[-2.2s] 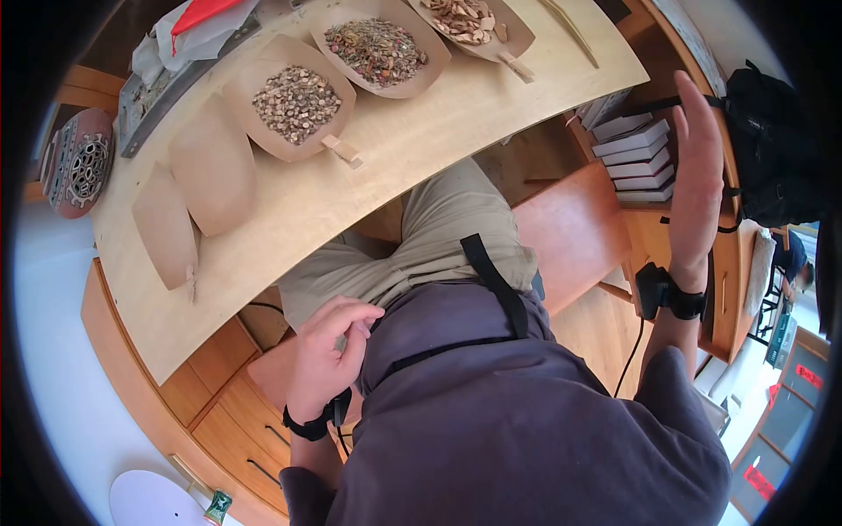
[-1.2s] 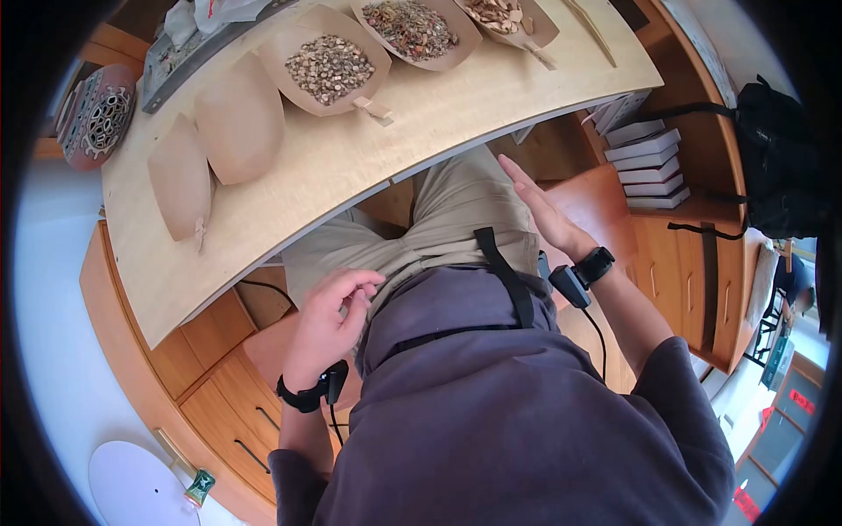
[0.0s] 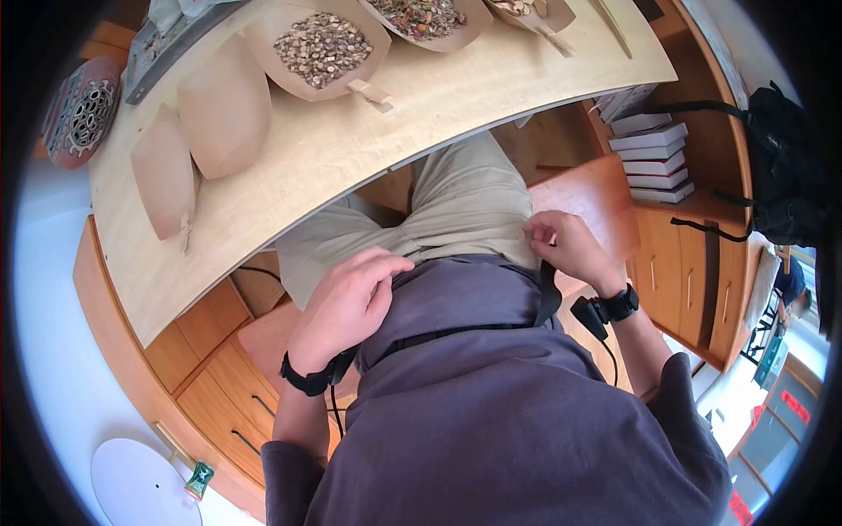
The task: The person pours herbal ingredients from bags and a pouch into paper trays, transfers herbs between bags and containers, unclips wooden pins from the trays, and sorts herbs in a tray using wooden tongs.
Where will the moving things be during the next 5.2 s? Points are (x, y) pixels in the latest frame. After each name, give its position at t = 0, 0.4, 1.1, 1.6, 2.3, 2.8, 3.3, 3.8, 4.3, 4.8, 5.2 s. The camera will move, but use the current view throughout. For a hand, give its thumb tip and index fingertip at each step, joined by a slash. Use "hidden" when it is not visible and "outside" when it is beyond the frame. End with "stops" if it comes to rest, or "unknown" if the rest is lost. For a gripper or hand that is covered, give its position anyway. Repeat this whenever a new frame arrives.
wide translucent herb bag: hidden hidden hidden hidden hidden hidden hidden hidden hidden (277, 134) (226, 102)
bunch of black herb sticks: hidden hidden hidden hidden hidden hidden hidden hidden outside (368, 175) (369, 114)
left hand: (388, 277)/(405, 268) (397, 276)/(415, 268) (389, 281)/(409, 272) (361, 284)/(377, 258) (398, 217)/(405, 126) (365, 177)/(371, 167) (363, 173)/(363, 164) (365, 173)/(362, 164) (369, 179)/(365, 158) (323, 227)/(284, 155) (309, 219)/(244, 150)
right hand: (537, 250)/(532, 240) (530, 275)/(510, 262) (449, 203)/(441, 167) (426, 277)/(393, 250) (445, 290)/(160, 50) unknown

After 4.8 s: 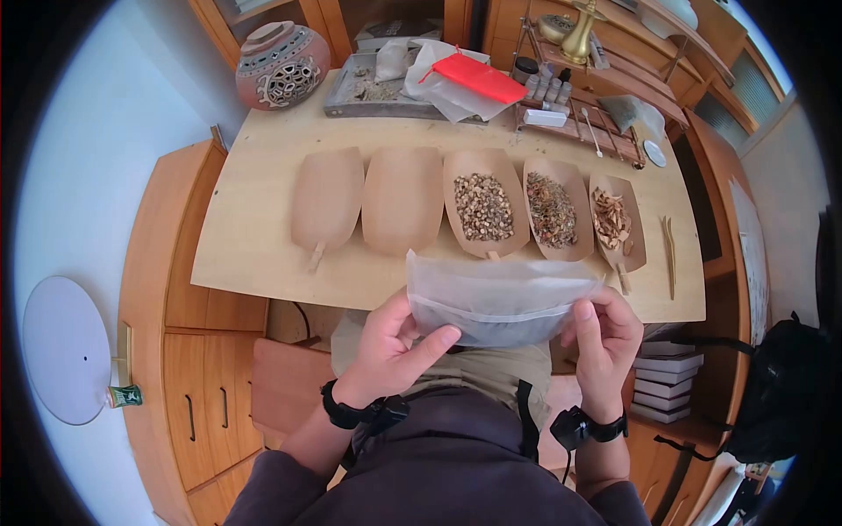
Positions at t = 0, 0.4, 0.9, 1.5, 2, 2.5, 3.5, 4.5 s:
wide translucent herb bag: (500, 302) (489, 272) (491, 269) (484, 296) (487, 229) (417, 178) (403, 119) (566, 287)
bunch of black herb sticks: (500, 330) (517, 302) (523, 288) (525, 305) (542, 240) (455, 174) (401, 204) (401, 204)
left hand: (450, 337)/(454, 285) (456, 331)/(444, 270) (418, 302)/(435, 274) (439, 325)/(429, 328) (399, 272)/(398, 274) (391, 269)/(387, 272) (401, 270)/(395, 271) (379, 220)/(378, 206)
right hand: (574, 308)/(569, 293) (511, 328)/(509, 285) (536, 308)/(523, 266) (495, 362)/(558, 239) (499, 297)/(557, 179) (438, 207)/(436, 122) (418, 134)/(409, 84) (609, 281)/(578, 249)

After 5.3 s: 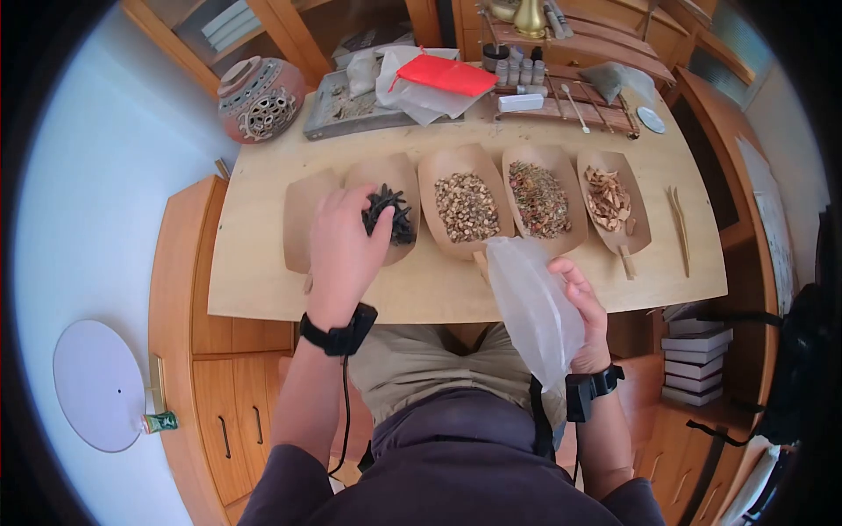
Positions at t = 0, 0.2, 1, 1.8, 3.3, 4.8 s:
wide translucent herb bag: (535, 309) (532, 314) (638, 41) (616, 35) stops
left hand: (384, 209)/(373, 187) (414, 257)/(409, 226) (441, 296)/(443, 284) (438, 303)/(437, 298) (519, 382)/(517, 320) (428, 306)/(416, 313)
right hand: (572, 283)/(550, 266) (575, 286)/(551, 268) (662, 36)/(655, 29) (631, 91)/(620, 89) (412, 241)/(401, 220) (653, 94)/(656, 108)

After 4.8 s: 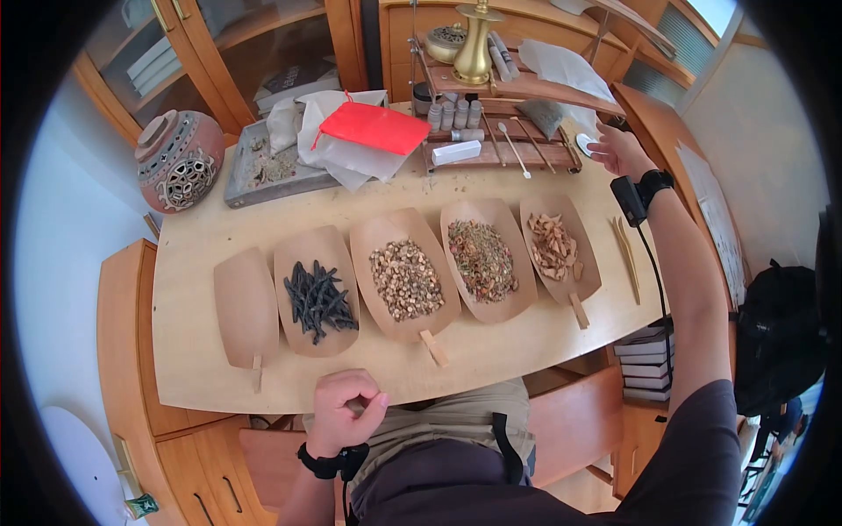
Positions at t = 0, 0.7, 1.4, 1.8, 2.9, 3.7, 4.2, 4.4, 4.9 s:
narrow translucent herb bag: (555, 117) (551, 118) (608, 159) (637, 254) (321, 353) (382, 337) (384, 378) (380, 388) (379, 408)
bunch of dried green herbs: (541, 117) (537, 120) (590, 173) (596, 289) (407, 396) (465, 355) (474, 365) (469, 367) (457, 371)
left hand: (383, 395)/(373, 404) (383, 395)/(371, 403) (386, 396)/(374, 406) (395, 400)/(385, 409) (374, 451)/(330, 392) (315, 462)/(233, 384) (333, 430)/(326, 402) (317, 437)/(316, 418) (305, 455)/(290, 460)
right hand: (595, 123)/(597, 136) (589, 111)/(581, 102) (650, 158)/(628, 144) (687, 237)/(663, 224) (407, 455)/(394, 378) (463, 402)/(434, 357) (470, 405)/(441, 358) (472, 393)/(445, 345) (454, 400)/(432, 354)

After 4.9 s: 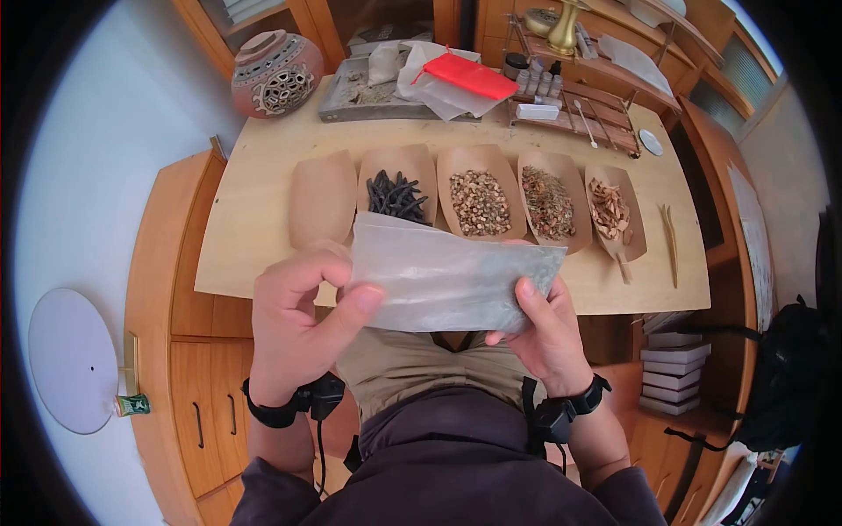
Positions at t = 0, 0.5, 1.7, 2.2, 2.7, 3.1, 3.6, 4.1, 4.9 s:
narrow translucent herb bag: (450, 276) (417, 172) (343, 164) (326, 166) (315, 149) (294, 145) (299, 137) (311, 122) (513, 93)
bunch of dried green herbs: (516, 281) (504, 182) (332, 207) (328, 207) (329, 210) (333, 203) stops
left hand: (374, 290)/(352, 297) (285, 223)/(275, 223) (296, 231)/(293, 233) stops
right hand: (521, 279)/(504, 244) (476, 164)/(467, 160) (318, 146)/(344, 135) (306, 129)/(333, 137) (267, 105)/(287, 103) (239, 109)/(268, 110) (255, 93)/(283, 92) (301, 68)/(323, 74) (592, 90)/(571, 97)

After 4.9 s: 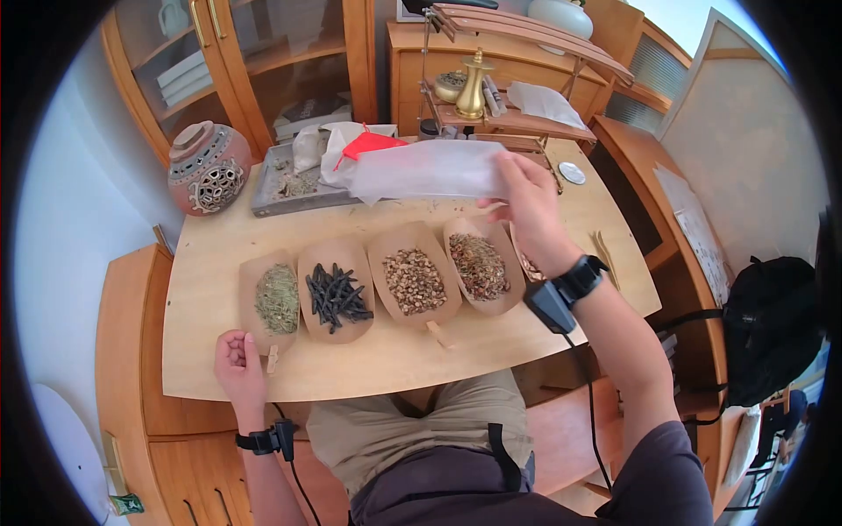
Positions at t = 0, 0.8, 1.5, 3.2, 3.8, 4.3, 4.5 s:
narrow translucent herb bag: (429, 171) (539, 156) (519, 163) stops
paper tray with wooden pin (green herbs): (270, 300) (270, 300) (274, 301) (250, 293) (269, 294) (269, 305) (260, 297)
bunch of dried green herbs: (278, 299) (278, 299) (280, 299) (251, 292) (270, 294) (270, 305) (262, 296)
left hand: (248, 336)/(245, 336) (243, 336)/(235, 325) (253, 337)/(253, 329) (231, 345)/(236, 328) (240, 345)/(240, 328) (246, 337)/(248, 330) (245, 337)/(252, 327)
right hand: (502, 154)/(484, 163) (561, 179)/(556, 180) (497, 343)/(498, 358) (492, 339)/(495, 356) stops

